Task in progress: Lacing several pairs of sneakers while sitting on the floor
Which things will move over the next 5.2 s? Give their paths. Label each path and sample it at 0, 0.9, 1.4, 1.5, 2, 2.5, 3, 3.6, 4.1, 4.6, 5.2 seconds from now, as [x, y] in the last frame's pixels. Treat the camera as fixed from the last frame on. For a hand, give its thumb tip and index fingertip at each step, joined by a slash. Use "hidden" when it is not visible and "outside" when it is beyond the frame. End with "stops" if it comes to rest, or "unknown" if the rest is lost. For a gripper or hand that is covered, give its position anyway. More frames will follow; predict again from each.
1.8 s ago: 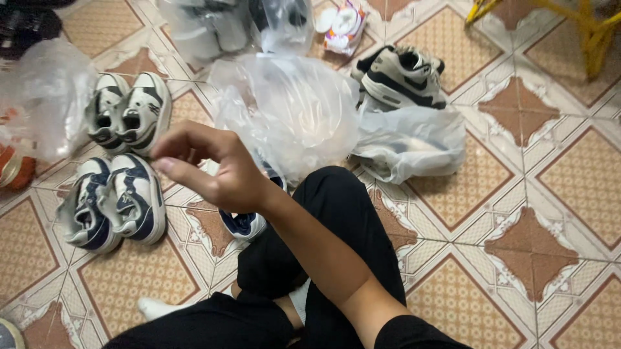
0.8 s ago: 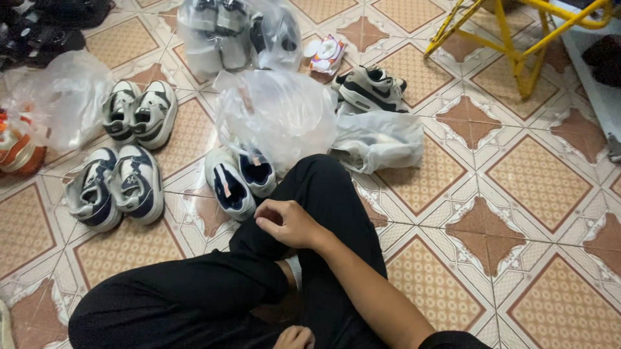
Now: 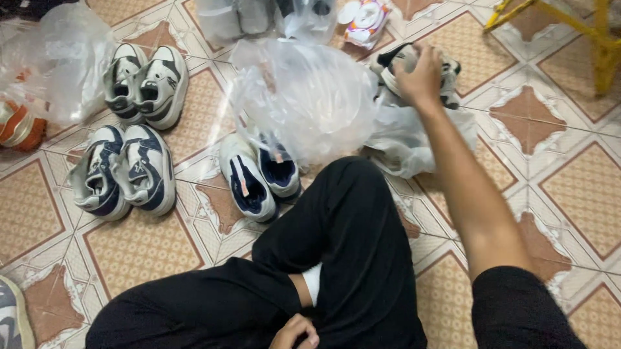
beige and black Nike sneaker: [417, 82] [194, 164] [169, 210] [173, 209] [201, 206] [196, 212] [192, 212] [184, 212] [179, 211] [195, 212] [194, 211]
left hand: [317, 336]/[313, 342] [227, 321]/[233, 310] [171, 213]/[145, 204] [173, 212]/[148, 206] [193, 211]/[192, 207] [183, 206]/[174, 188] [173, 212]/[161, 199] [123, 214]/[104, 202] [172, 231]/[176, 220] [181, 219]/[185, 215] [177, 227]/[182, 216]
right hand: [399, 62]/[413, 47] [213, 248]/[234, 228] [190, 271]/[197, 266] [195, 270]/[201, 264] [210, 267]/[207, 263] [204, 206]/[199, 203] [207, 200]/[212, 196] [240, 159]/[243, 158] [187, 235]/[183, 236] [202, 216]/[201, 210] [199, 224]/[195, 210]

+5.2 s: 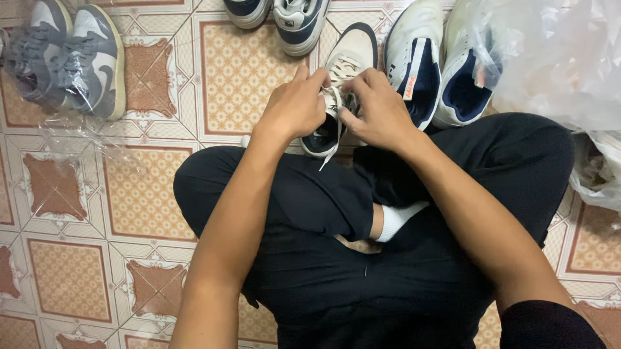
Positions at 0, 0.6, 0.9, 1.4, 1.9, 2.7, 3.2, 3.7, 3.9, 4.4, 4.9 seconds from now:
left hand: [317, 98]/[325, 87] [296, 65]/[289, 76] [252, 32]/[242, 60] [310, 63]/[314, 64] [336, 90]/[346, 88] [323, 80]/[326, 81] [351, 95]/[345, 96] [334, 74]/[331, 87] [327, 78]/[321, 93] [341, 102]/[328, 101] [358, 89]/[352, 86]
right hand: [342, 111]/[344, 91] [367, 89]/[384, 97] [360, 159]/[387, 154] [333, 171]/[328, 158] [340, 121]/[350, 107] [341, 121]/[358, 118] [347, 119]/[359, 97] [353, 110]/[362, 82] [365, 94]/[378, 87] stops

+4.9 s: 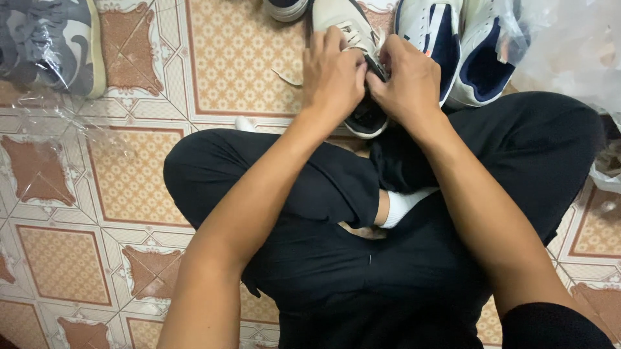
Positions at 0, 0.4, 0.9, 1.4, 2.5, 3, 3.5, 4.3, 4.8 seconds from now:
beige and black Nike sneaker: [353, 60] [352, 62] [357, 61] [346, 55] [356, 54] [360, 41] [361, 45] [355, 42] [361, 39]
left hand: [366, 65]/[360, 62] [338, 100]/[331, 99] [274, 106]/[285, 106] [371, 151]/[366, 139] [359, 85]/[339, 81] [329, 57]/[317, 67] [333, 58]/[323, 59] [331, 59]/[323, 64] [339, 58]/[331, 62]
right hand: [373, 71]/[388, 64] [375, 72]/[388, 64] [386, 65]/[397, 52] [356, 70]/[357, 46] [356, 37]/[375, 56] [403, 22]/[400, 19] [359, 55]/[364, 60] [385, 32]/[386, 23] [350, 61]/[359, 57]

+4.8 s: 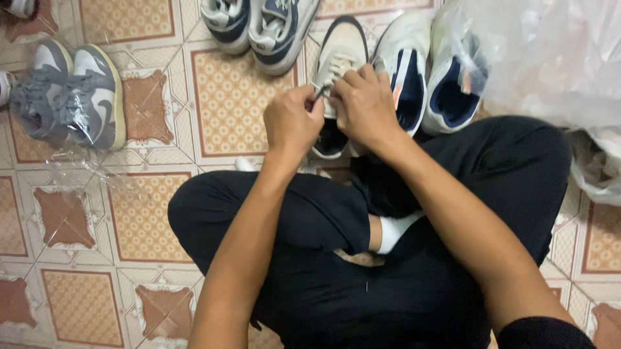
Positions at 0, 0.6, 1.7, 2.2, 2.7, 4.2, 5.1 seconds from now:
beige and black Nike sneaker: [338, 83] [333, 85] [329, 85] [328, 86] [323, 89] [332, 93] [333, 97]
left hand: [320, 100]/[314, 104] [309, 97]/[303, 96] [317, 93]/[322, 91] [261, 73]/[269, 74] [304, 92]/[294, 86] [304, 100]/[308, 95] [304, 101]/[307, 97]
right hand: [331, 102]/[338, 98] [454, 14]/[456, 20] [335, 133]/[327, 110] [330, 131]/[344, 130] [322, 90]/[328, 81] [314, 149]/[319, 141] [313, 217]/[325, 197]

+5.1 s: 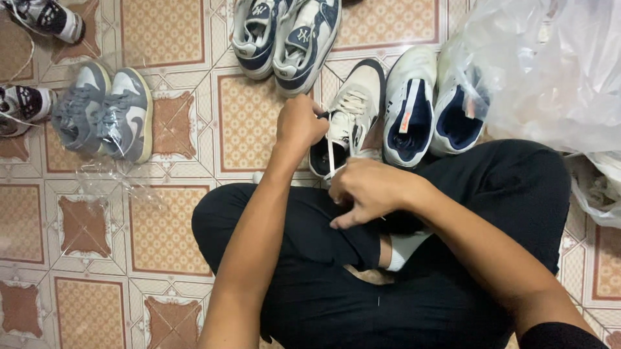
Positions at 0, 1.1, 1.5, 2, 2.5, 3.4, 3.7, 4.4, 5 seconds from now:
beige and black Nike sneaker: [349, 116] [352, 115] [352, 115] [354, 108] [354, 121] [334, 151] [334, 148] [330, 147] [331, 125]
left hand: [321, 120]/[324, 116] [348, 131]/[334, 121] [338, 138]/[342, 112] [338, 139]/[354, 117] [351, 129]/[352, 118] [339, 141]/[328, 150] [341, 138]/[334, 145] [340, 133]/[334, 137] [323, 125]/[322, 133]
right hand: [329, 225]/[340, 207] [298, 256]/[301, 241] [349, 151]/[354, 129] [349, 144]/[353, 128] [352, 138]/[356, 127] [353, 141]/[360, 130] [354, 143]/[352, 132] [352, 138]/[350, 126] [358, 116]/[358, 105]

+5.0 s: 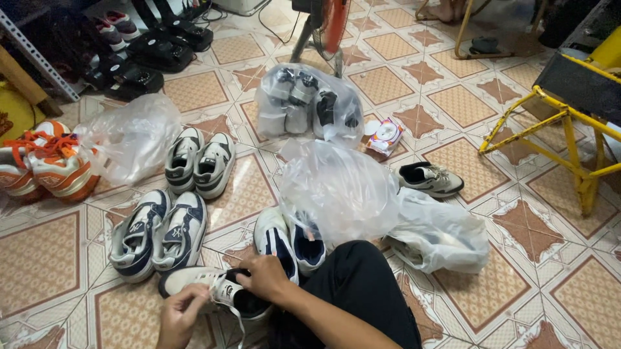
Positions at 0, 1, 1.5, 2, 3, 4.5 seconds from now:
beige and black Nike sneaker: [215, 292] [214, 293] [210, 296] [223, 301] [235, 279] [235, 274]
left hand: [207, 294]/[208, 302] [238, 304]/[241, 314] [261, 323]/[264, 316] [215, 299]/[213, 279] [244, 317]/[231, 280] [237, 294]/[233, 286]
right hand: [237, 275]/[235, 266] [236, 275]/[230, 265] [233, 279]/[224, 268] [233, 299]/[214, 288] [245, 290]/[243, 282] [246, 290]/[240, 278]

